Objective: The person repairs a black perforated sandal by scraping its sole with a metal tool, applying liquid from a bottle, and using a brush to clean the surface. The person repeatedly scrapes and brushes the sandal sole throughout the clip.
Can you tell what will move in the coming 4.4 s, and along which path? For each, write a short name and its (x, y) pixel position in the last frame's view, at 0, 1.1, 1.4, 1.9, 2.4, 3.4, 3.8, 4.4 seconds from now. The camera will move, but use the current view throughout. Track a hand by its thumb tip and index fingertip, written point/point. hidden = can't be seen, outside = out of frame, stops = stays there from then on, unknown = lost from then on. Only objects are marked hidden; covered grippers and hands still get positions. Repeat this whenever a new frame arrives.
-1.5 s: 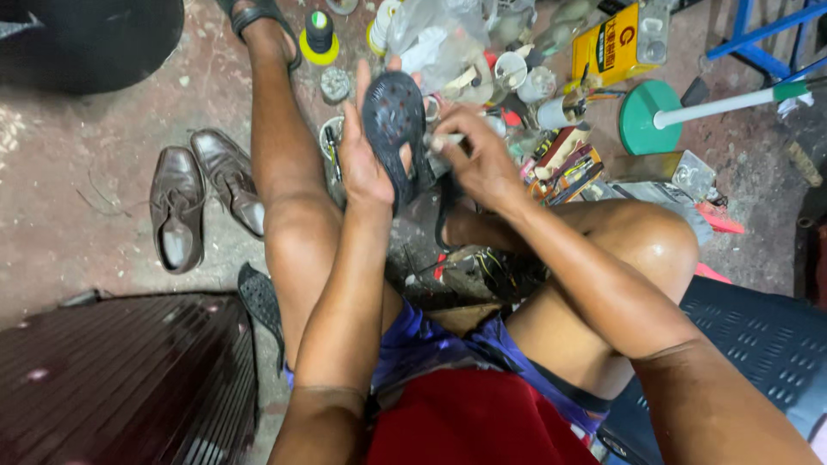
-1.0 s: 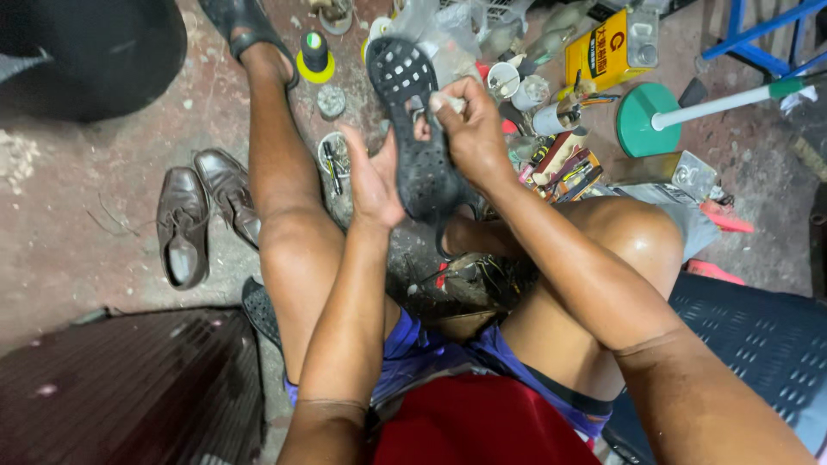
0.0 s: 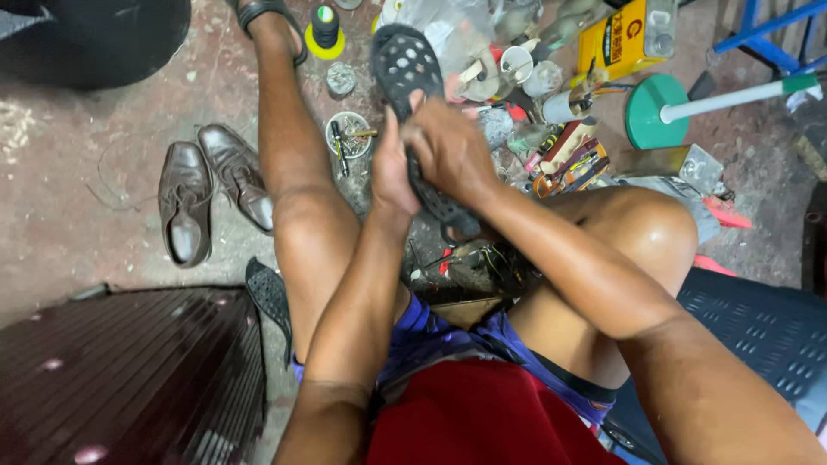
black perforated sandal sole: (420, 129) (423, 127) (422, 123) (396, 127) (399, 132) (414, 114) (420, 130) (406, 123)
small grey piece of sandpaper: hidden hidden hidden (462, 138) (440, 153) (398, 182) (402, 188) (431, 127)
left hand: (381, 117)/(426, 105) (383, 107)/(438, 81) (374, 112)/(429, 80) (340, 94)/(387, 66) (351, 111)/(404, 74) (370, 97)/(428, 61) (380, 103)/(432, 67) (352, 99)/(405, 55)
right hand: (410, 138)/(413, 131) (444, 131)/(448, 120) (418, 158)/(420, 152) (448, 134)/(452, 131) (420, 160)/(413, 151) (411, 175)/(411, 161) (410, 175)/(409, 166) (432, 154)/(431, 143)

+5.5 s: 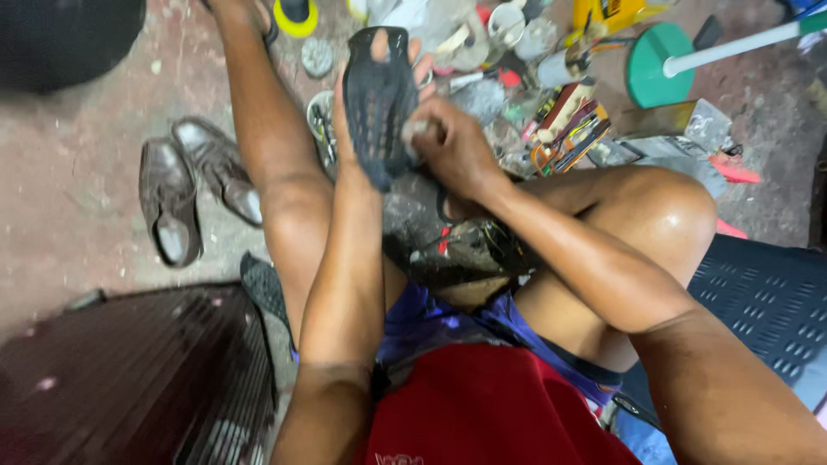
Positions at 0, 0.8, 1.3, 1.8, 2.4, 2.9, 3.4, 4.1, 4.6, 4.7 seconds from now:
black perforated sandal sole: (380, 103) (365, 97) (355, 94) (346, 96) (408, 90) (383, 93) (374, 89) (417, 111) (426, 129) (430, 124)
small grey piece of sandpaper: (415, 134) (384, 156) (385, 131) (415, 131) (389, 154) (415, 121) (415, 146) (471, 89) (574, 230) (550, 250)
left hand: (328, 68)/(381, 30) (295, 91)/(350, 37) (298, 90)/(342, 35) (276, 89)/(319, 29) (357, 93)/(408, 50) (330, 83)/(378, 36) (314, 83)/(347, 35) (377, 85)/(423, 55) (403, 94)/(423, 80) (408, 94)/(426, 80)
right hand: (415, 142)/(417, 132) (388, 151)/(389, 140) (384, 145)/(387, 131) (413, 140)/(413, 128) (402, 127)/(404, 121) (412, 129)/(415, 123) (411, 159)/(411, 152) (480, 99)/(477, 87) (578, 229)/(582, 224) (553, 248)/(556, 243)

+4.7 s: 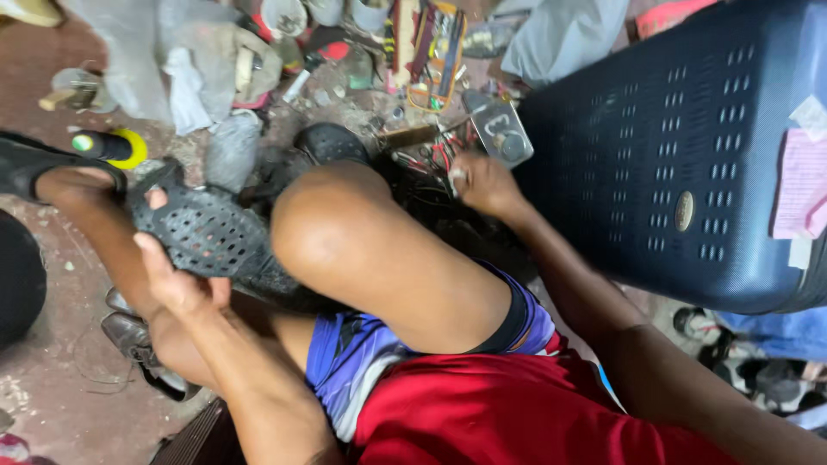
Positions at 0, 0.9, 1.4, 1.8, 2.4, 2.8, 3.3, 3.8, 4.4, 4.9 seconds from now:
black perforated sandal sole: (200, 226) (215, 212) (202, 213) (199, 212) (197, 187) (210, 200) (169, 225) (192, 232) (194, 219) (196, 213)
dark metal scraping tool: hidden hidden hidden hidden outside (207, 175) (188, 187) (186, 199) stops
left hand: (137, 240)/(160, 196) (201, 226)/(205, 214) (180, 236)/(176, 232) (181, 227)/(184, 235) (201, 213)/(202, 215) (214, 214)/(222, 222) (123, 232)/(116, 226) (167, 207)/(152, 222) (157, 197)/(147, 216) (160, 193)/(153, 211)
right hand: (456, 178)/(457, 170) (432, 177)/(445, 159) (433, 176)/(441, 173) (446, 155)/(444, 154) outside (207, 191)/(212, 170) (205, 197)/(205, 187) (188, 214)/(180, 186) (200, 214)/(190, 192) (198, 210)/(199, 189)

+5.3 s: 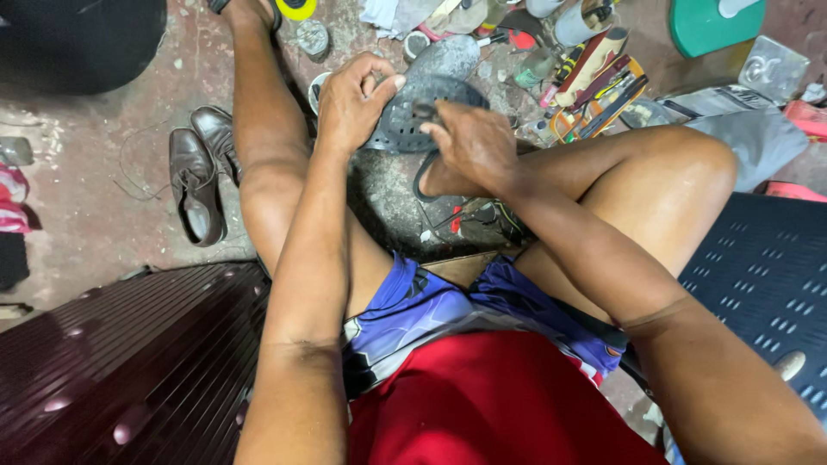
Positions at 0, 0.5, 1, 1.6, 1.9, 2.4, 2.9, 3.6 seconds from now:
black perforated sandal sole: (411, 114) (417, 80) (414, 92) (416, 97) (421, 83) (420, 100) stops
dark metal scraping tool: (435, 114) (443, 96) (439, 87) (433, 104) (434, 93) (436, 99) (432, 96) (437, 112)
left hand: (400, 81)/(386, 80) (388, 61)/(371, 72) (396, 63)/(390, 71) (405, 64)/(393, 74) (405, 63)/(396, 72) (405, 63)/(392, 76) stops
right hand: (426, 126)/(440, 113) (432, 110)/(449, 91) (435, 101)/(456, 89) (426, 114)/(437, 95) (424, 109)/(439, 95) (424, 111)/(438, 92) (424, 113)/(436, 94) (427, 121)/(437, 100)

